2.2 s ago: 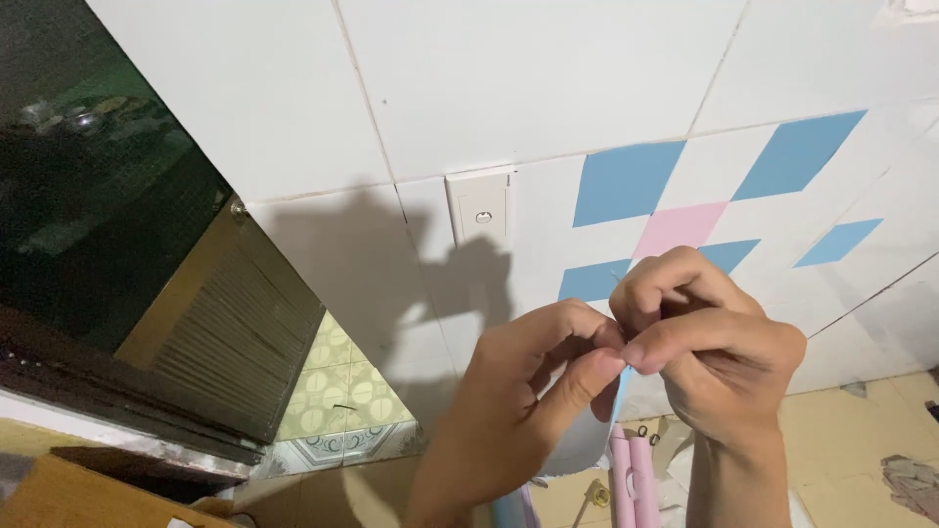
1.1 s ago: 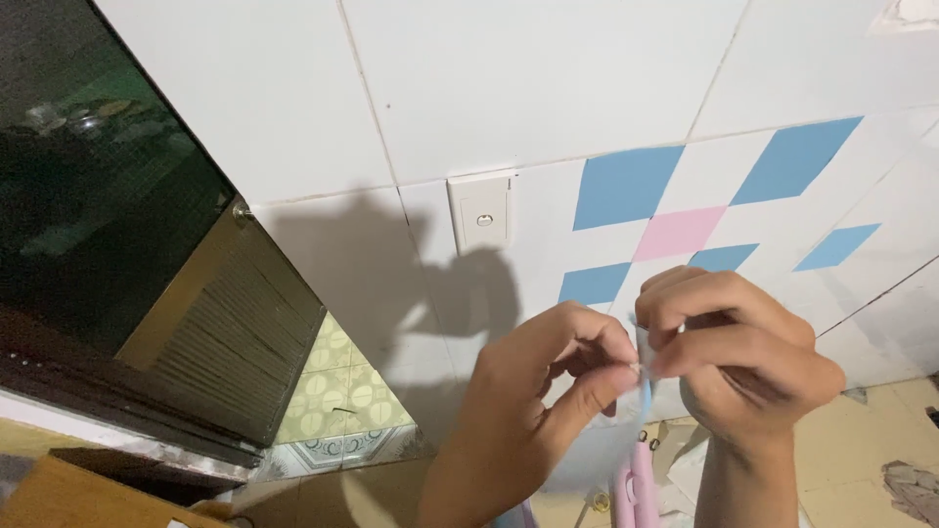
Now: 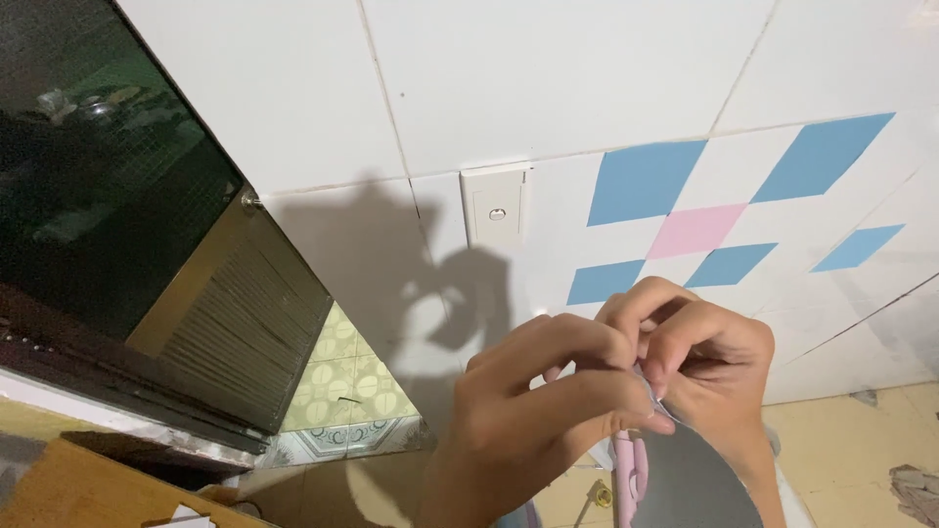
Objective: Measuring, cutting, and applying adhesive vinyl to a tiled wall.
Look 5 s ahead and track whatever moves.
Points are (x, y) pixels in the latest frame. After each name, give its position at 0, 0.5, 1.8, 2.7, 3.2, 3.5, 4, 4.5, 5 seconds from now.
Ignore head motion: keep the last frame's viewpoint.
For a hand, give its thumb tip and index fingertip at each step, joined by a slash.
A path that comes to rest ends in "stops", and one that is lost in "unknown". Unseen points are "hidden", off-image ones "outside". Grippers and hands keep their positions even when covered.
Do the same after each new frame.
blue vinyl piece with white backing: (687, 472) (685, 423) (601, 372) (610, 405) (615, 413) (621, 421) (619, 425) (605, 428) (607, 430)
left hand: (660, 415)/(648, 417) (612, 357)/(576, 348) (566, 339)/(569, 315) (564, 357)/(578, 346) (561, 363)/(577, 351) stops
right hand: (619, 363)/(659, 380) (799, 454)/(660, 348) (580, 323)/(590, 301) (582, 356)/(588, 348) (584, 348)/(592, 356) (582, 352)/(593, 361) (579, 355)/(590, 355) (575, 353)/(590, 350) (572, 357)/(588, 363)

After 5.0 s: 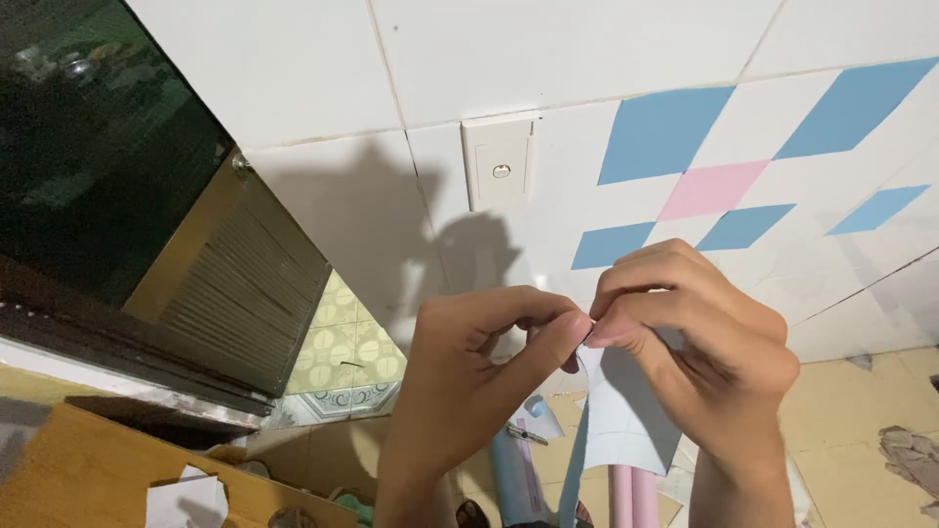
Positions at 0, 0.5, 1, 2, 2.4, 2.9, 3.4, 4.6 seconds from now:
blue vinyl piece with white backing: (619, 411) (627, 407) (622, 406) (612, 410) (605, 411) (566, 383) (574, 404) (582, 388)
left hand: (574, 336)/(581, 330) (584, 336)/(592, 330) (576, 342)/(587, 338) (573, 347)/(579, 341) (571, 348)/(578, 342) (570, 348)/(581, 340) (568, 352)/(575, 352) (607, 435)/(580, 289)
right hand: (582, 332)/(599, 339) (590, 333)/(608, 340) (584, 335)/(600, 342) (583, 331)/(597, 339) (582, 332)/(597, 339) (582, 331)/(599, 338) (577, 331)/(591, 339) (605, 318)/(608, 295)

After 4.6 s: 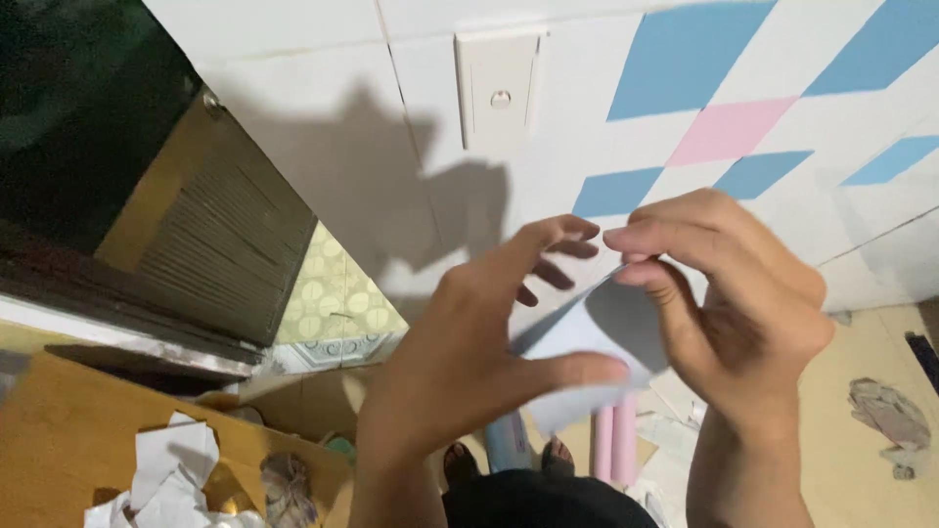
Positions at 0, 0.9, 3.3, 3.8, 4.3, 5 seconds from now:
blue vinyl piece with white backing: (590, 340) (352, 364) hidden hidden hidden hidden
striped cloth rag: (288, 490) (288, 490) (355, 292) (400, 310) (438, 326) (347, 291)
left hand: (620, 390)/(591, 231) (309, 433)/(312, 423) (338, 332)/(297, 321) unknown
right hand: (616, 264)/(623, 238) (531, 378)/(510, 355) outside unknown

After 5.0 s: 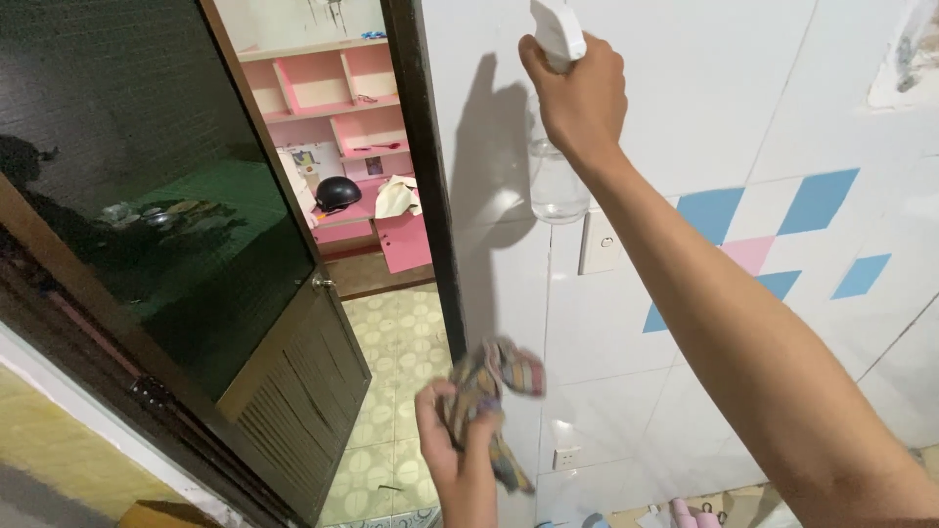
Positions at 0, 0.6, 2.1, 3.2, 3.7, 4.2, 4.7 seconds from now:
clear spray bottle with white trigger: (558, 132) (553, 138) (590, 134) (577, 247) hidden hidden hidden
striped cloth rag: (489, 399) (502, 339) (490, 356) (473, 362) (341, 468) (405, 428) (614, 331)
left hand: (492, 422)/(466, 390) (503, 357)/(464, 334) (492, 371)/(456, 351) (474, 383)/(436, 359) (346, 480)/(309, 477) (405, 458)/(384, 423) (611, 356)/(590, 334)
right hand: (527, 48)/(543, 69) (521, 54)/(535, 78) (561, 49)/(563, 62) (541, 208)/(546, 195) outside outside (640, 332)/(635, 294)

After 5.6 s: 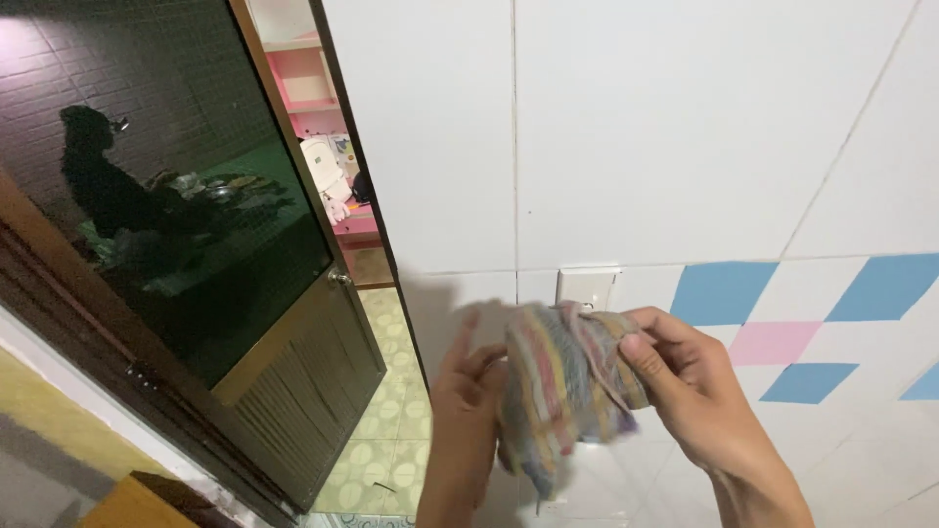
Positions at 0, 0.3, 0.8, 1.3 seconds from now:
striped cloth rag: (565, 381) (581, 386) (555, 376) (555, 352)
left hand: (515, 382)/(505, 328) (547, 414)/(553, 378) (495, 356)/(492, 318) (471, 387)/(464, 342)
right hand: (621, 340)/(595, 340) (632, 335)/(610, 349) (696, 356)/(665, 350) (661, 414)/(703, 396)

